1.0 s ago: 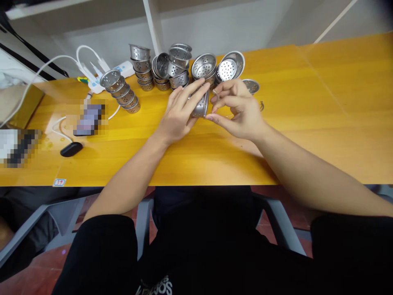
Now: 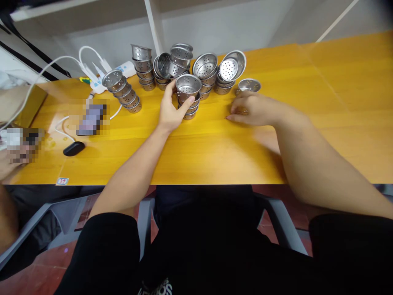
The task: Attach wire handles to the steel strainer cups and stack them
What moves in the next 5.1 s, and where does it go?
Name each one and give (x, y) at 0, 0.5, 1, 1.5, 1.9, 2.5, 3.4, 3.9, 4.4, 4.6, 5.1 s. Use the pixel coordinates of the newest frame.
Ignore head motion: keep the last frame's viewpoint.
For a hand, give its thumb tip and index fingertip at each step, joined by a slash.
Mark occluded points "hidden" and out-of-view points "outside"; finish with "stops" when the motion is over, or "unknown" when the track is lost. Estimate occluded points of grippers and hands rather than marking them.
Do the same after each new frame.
perforated steel strainer cup: (249, 86) (249, 86) (245, 88) (262, 58) (223, 80) (202, 100) (203, 101) (174, 76) (187, 80) (190, 80) (192, 83)
left hand: (188, 99)/(181, 74) (191, 104)/(185, 82) (189, 106)/(181, 79) (185, 102)/(171, 68) (199, 111)/(190, 72) (203, 116)/(204, 84) (204, 117)/(207, 87) (180, 99)/(159, 62) (185, 89)/(173, 62) (187, 90)/(177, 64) (187, 95)/(183, 70)
right hand: (229, 117)/(233, 116) (229, 118)/(233, 116) (248, 93)/(240, 91) (253, 72)/(248, 77) (222, 99)/(214, 101) (208, 122)/(198, 111) (206, 118)/(201, 108) (219, 115)/(225, 112) (223, 117)/(225, 114) (217, 112)/(213, 103) (200, 125)/(193, 89)

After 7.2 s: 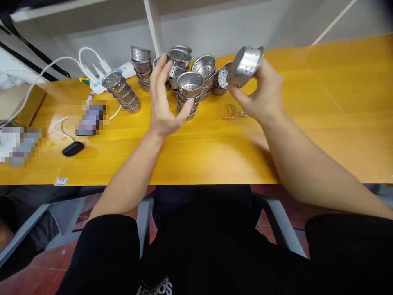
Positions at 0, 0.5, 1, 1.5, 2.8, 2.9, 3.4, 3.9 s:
perforated steel strainer cup: (245, 66) (211, 110) (204, 112) (201, 112) (190, 75) (191, 76) (192, 77) (192, 81)
left hand: (188, 107)/(171, 63) (209, 137)/(211, 93) (204, 136)/(204, 97) (201, 135)/(203, 99) (191, 93)/(181, 61) (192, 94)/(185, 62) (190, 95)/(187, 71) (199, 103)/(183, 73)
right hand: (227, 88)/(231, 76) (205, 129)/(206, 116) (211, 132)/(209, 122) (210, 129)/(211, 123) (212, 123)/(215, 115) (210, 118)/(209, 101) (201, 118)/(195, 77) (199, 124)/(196, 79)

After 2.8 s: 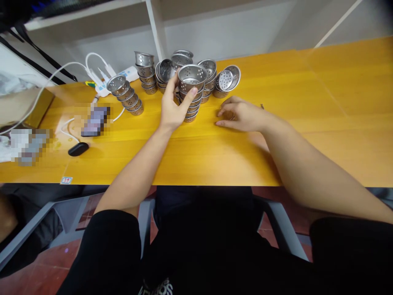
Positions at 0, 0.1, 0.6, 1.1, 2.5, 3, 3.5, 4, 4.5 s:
perforated steel strainer cup: (192, 79) (193, 80) (194, 81) (193, 84) (141, 72) stops
stack of steel strainer cups: (191, 111) (191, 111) (191, 111) (190, 105) (153, 97) stops
left hand: (192, 96)/(183, 65) (193, 97)/(187, 66) (192, 98)/(189, 74) (200, 105)/(185, 76) (176, 103)/(172, 107) (181, 113)/(176, 97) (185, 116)/(186, 106) stops
right hand: (213, 125)/(216, 117) (211, 120)/(210, 103) (202, 120)/(196, 81) (200, 126)/(197, 82) (214, 114)/(209, 104) (219, 101)/(223, 85) (220, 100)/(226, 83) (228, 97)/(229, 79) (225, 95)/(230, 93)

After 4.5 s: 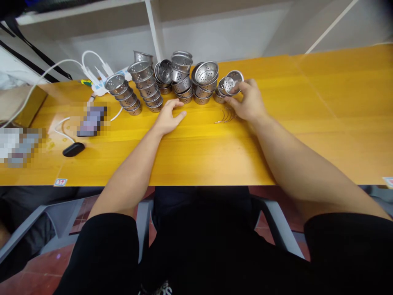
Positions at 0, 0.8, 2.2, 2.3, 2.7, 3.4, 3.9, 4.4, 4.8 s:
perforated steel strainer cup: (232, 84) (195, 108) (193, 115) (193, 115) (190, 115) (187, 108) (187, 111) (188, 106) (194, 115)
perforated steel strainer cup: hidden (227, 91) (227, 91) (227, 91) (227, 92) (226, 93) (203, 100) (198, 119) hidden
left hand: (182, 115)/(183, 105) (202, 126)/(195, 97) (201, 134)/(199, 104) (201, 134)/(199, 104) (199, 131)/(195, 104) (198, 121)/(190, 100) (196, 128)/(186, 92) (193, 124)/(185, 93) (202, 131)/(200, 105)
right hand: (223, 97)/(228, 94) (195, 126)/(195, 119) (200, 128)/(201, 123) (200, 127)/(202, 123) (205, 120)/(208, 116) (232, 105)/(226, 101) (210, 112)/(207, 109) (199, 125)/(200, 120) (199, 127)/(192, 125)

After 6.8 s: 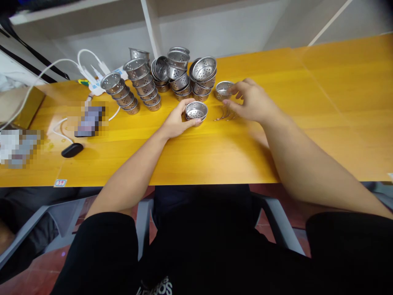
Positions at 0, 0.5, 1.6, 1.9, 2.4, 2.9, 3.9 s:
perforated steel strainer cup: (223, 90) (234, 80) (194, 108) (195, 108) (192, 102) (197, 103) (193, 102)
left hand: (200, 125)/(195, 101) (199, 122)/(191, 91) (203, 127)/(201, 92) (203, 128)/(202, 92) (199, 123)/(191, 88) (203, 112)/(193, 93) (197, 113)/(189, 94)
right hand: (222, 104)/(224, 95) (223, 87)/(232, 91) (204, 121)/(202, 116) (206, 122)/(205, 118) (218, 103)/(221, 100) (220, 112)/(220, 108) (199, 115)/(195, 90)

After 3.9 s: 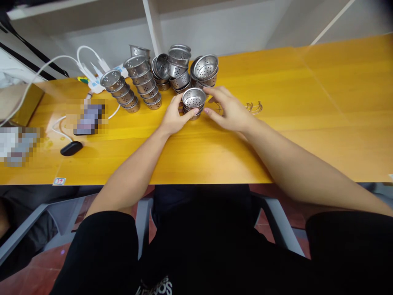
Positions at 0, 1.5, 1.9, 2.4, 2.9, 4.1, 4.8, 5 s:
perforated steel strainer cup: (206, 67) (190, 97) (189, 99) (192, 100) (189, 98) (176, 105) (179, 111) (180, 109)
perforated steel strainer cup: hidden (205, 82) (205, 82) (205, 82) (205, 82) (205, 76) (199, 92) (198, 93)
left hand: (198, 112)/(190, 93) (197, 123)/(188, 82) (198, 122)/(194, 83) (199, 119)/(200, 86) (196, 116)/(190, 79) (190, 114)/(175, 75) (194, 119)/(189, 93) (192, 121)/(184, 87)
right hand: (200, 113)/(196, 88) (195, 118)/(193, 110) (194, 123)/(193, 108) (194, 125)/(200, 108) (203, 109)/(203, 98) (207, 98)/(200, 93) (197, 110)/(195, 95) (196, 112)/(196, 87)

